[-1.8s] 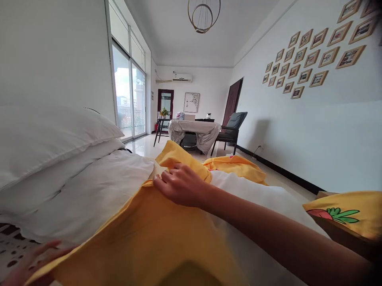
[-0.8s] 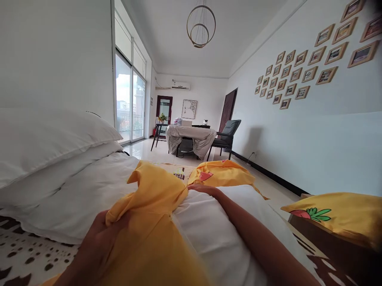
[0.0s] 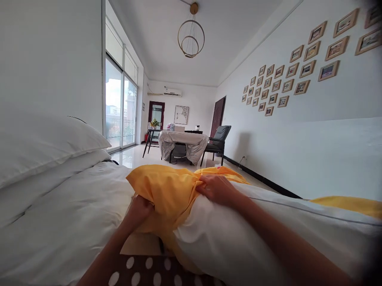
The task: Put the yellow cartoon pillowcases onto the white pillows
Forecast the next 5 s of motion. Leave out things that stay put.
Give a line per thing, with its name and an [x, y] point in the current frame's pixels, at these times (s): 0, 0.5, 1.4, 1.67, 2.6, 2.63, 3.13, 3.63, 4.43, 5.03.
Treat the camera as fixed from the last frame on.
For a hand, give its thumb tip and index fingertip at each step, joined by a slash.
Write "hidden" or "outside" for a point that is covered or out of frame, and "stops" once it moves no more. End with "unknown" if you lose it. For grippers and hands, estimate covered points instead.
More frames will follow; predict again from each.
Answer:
yellow cartoon pillowcase: [170, 199] [163, 201] [168, 226] [181, 213] [208, 207] stops
white pillow: [263, 242] [237, 220] [246, 232] [244, 227] [250, 222] [250, 223] [256, 223] stops
left hand: [155, 203]/[154, 200] [151, 189]/[149, 185] [162, 201]/[161, 200] [158, 213]/[157, 206] [178, 222]/[172, 230] [179, 224]/[173, 231] [167, 213]/[162, 223] [168, 216]/[161, 229] [154, 227]/[158, 233] [159, 216]/[155, 218]
right hand: [197, 186]/[202, 185] [191, 199]/[194, 202] [171, 189]/[169, 183] [163, 209]/[165, 201] [183, 219]/[186, 198] [182, 219]/[183, 203] [185, 211]/[184, 221] [176, 226]/[176, 220] [180, 220]/[179, 226] [177, 225]/[177, 240]

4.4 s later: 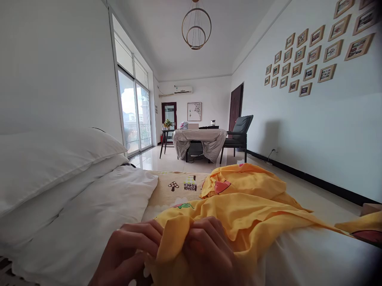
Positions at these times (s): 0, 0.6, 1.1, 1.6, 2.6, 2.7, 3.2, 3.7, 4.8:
yellow cartoon pillowcase: [224, 222] [221, 222] [219, 225] [217, 224] [217, 224] [217, 224] [217, 222] [221, 229] [218, 230]
white pillow: [307, 258] [304, 259] [300, 256] [302, 261] [302, 261] stops
left hand: [155, 245]/[162, 251] [164, 228]/[160, 230] [177, 241]/[171, 246] [171, 226]/[168, 234] [167, 244]/[172, 233] [168, 244]/[173, 235] [181, 245]/[177, 243] [168, 236]/[171, 228] [173, 255]/[166, 254]
right hand: [189, 235]/[187, 243] [183, 243]/[184, 263] [179, 251]/[182, 240] [193, 221]/[194, 224] [188, 226]/[197, 252] [188, 226]/[200, 251] [191, 224]/[195, 238] unknown

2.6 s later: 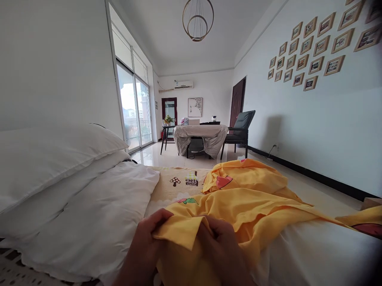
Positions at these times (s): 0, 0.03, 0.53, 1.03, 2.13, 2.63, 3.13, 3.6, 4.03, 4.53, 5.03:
left hand: [171, 237]/[176, 227] [172, 238]/[177, 229] [185, 238]/[181, 236] [172, 230]/[175, 222] [177, 247]/[170, 247] [169, 256]/[165, 254] [175, 235]/[167, 243] [178, 240]/[177, 249] [174, 245]/[171, 254] [174, 249]/[163, 255] [174, 239]/[168, 244]
right hand: [192, 220]/[201, 244] [192, 220]/[204, 244] [195, 218]/[198, 232] unknown

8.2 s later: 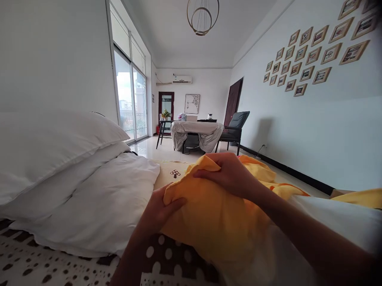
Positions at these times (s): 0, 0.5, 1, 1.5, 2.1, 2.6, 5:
yellow cartoon pillowcase: [215, 213] [210, 210] [218, 206] [223, 196] [230, 189] [227, 193] [215, 226]
white pillow: [298, 242] [275, 256] [282, 255] [291, 248] [300, 248] [302, 249] outside
left hand: [187, 197]/[184, 196] [172, 197]/[177, 198] [181, 202]/[183, 202] [183, 195]/[182, 191] [179, 192]/[180, 196] [183, 194]/[181, 190] unknown
right hand: [193, 172]/[201, 176] [187, 166]/[199, 169] [191, 159]/[195, 160] [201, 148]/[213, 148] [213, 136]/[248, 134] [211, 138]/[227, 141] [344, 223]/[327, 225]

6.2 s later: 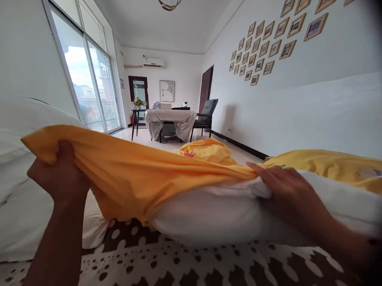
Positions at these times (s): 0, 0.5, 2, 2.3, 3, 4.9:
yellow cartoon pillowcase: [131, 175] [119, 211] [167, 199] [176, 198] [166, 210] [165, 206]
white pillow: [245, 213] [240, 195] [223, 175] [232, 171] [225, 185] [212, 182]
left hand: [72, 146]/[65, 155] [108, 138]/[99, 141] [201, 195]/[202, 195] [197, 165]/[196, 169] [183, 157]/[180, 165] [133, 190]/[131, 197]
right hand: [269, 186]/[249, 163] [233, 147]/[230, 149] [203, 187]/[203, 191] [201, 177]/[201, 180] [190, 202]/[192, 201] [181, 166]/[182, 163]

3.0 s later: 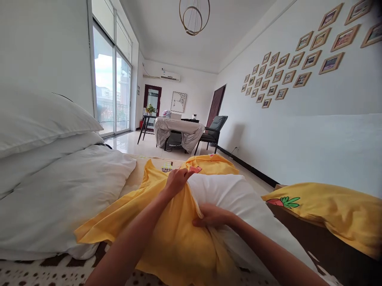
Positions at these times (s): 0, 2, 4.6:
yellow cartoon pillowcase: [167, 226] [166, 221] [149, 243]
white pillow: [236, 211] [220, 204] [254, 240]
left hand: [192, 171]/[187, 178] [136, 197]/[132, 204] [184, 187]/[185, 188]
right hand: [195, 223]/[196, 221] [187, 179]/[189, 176] [207, 216]/[198, 193]

